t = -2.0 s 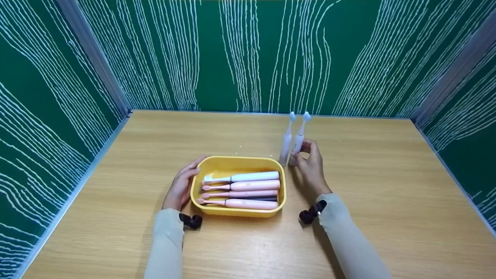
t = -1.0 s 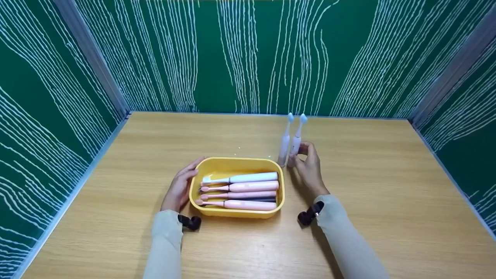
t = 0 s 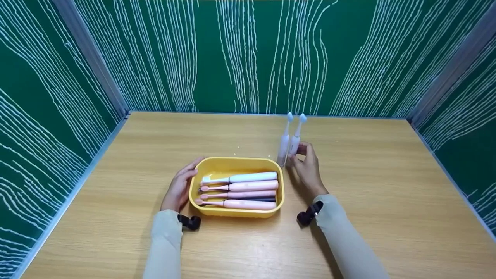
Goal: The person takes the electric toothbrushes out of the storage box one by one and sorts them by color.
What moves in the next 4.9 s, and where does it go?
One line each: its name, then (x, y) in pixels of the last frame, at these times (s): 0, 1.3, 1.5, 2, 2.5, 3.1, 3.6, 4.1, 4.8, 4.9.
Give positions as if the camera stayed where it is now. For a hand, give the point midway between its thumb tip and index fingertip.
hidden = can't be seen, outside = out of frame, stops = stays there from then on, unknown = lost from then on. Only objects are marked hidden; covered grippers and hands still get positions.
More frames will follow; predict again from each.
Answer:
right hand: (303, 148) (308, 146) (309, 147) (306, 146) (297, 148) (284, 149) (272, 157) (262, 170) (258, 180) (258, 180)

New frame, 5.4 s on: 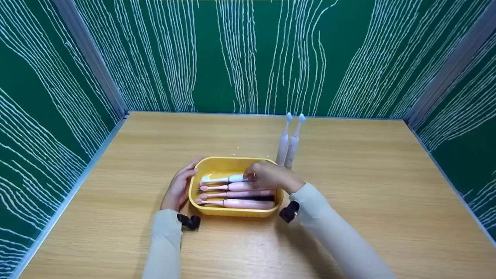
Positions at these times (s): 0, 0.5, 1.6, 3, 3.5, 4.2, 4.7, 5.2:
pink electric toothbrush: (241, 186) (241, 186) (241, 187) (241, 185) (242, 179) (245, 169) (255, 159) (271, 146)
right hand: (257, 182) (257, 184) (257, 185) (260, 183) (262, 180) (266, 171) (275, 164) (288, 154)

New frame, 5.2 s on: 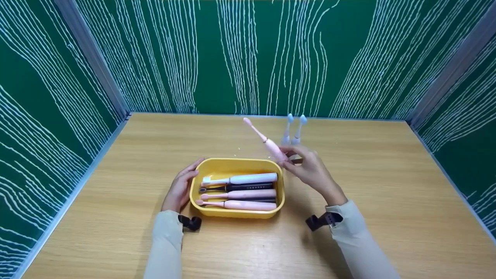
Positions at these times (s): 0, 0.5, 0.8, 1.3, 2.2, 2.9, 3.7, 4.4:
pink electric toothbrush: (272, 147) (290, 141) (304, 137) (326, 136) (343, 142) (339, 144) stops
right hand: (289, 156) (304, 148) (316, 144) (335, 141) (351, 146) (347, 147) stops

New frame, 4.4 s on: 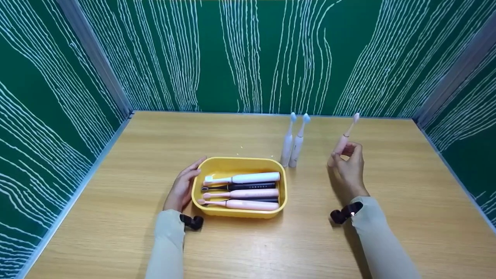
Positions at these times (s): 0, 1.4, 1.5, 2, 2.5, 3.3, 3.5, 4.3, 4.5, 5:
right hand: (349, 147) (351, 147) (352, 147) (352, 147) (343, 147) (320, 148) (313, 150) (284, 160) (278, 163) (266, 172)

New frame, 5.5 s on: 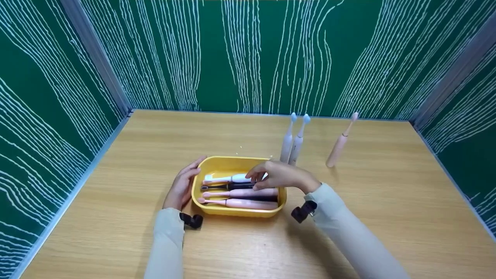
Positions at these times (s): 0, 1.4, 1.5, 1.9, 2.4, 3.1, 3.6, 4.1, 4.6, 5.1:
right hand: (260, 182) (256, 201) stops

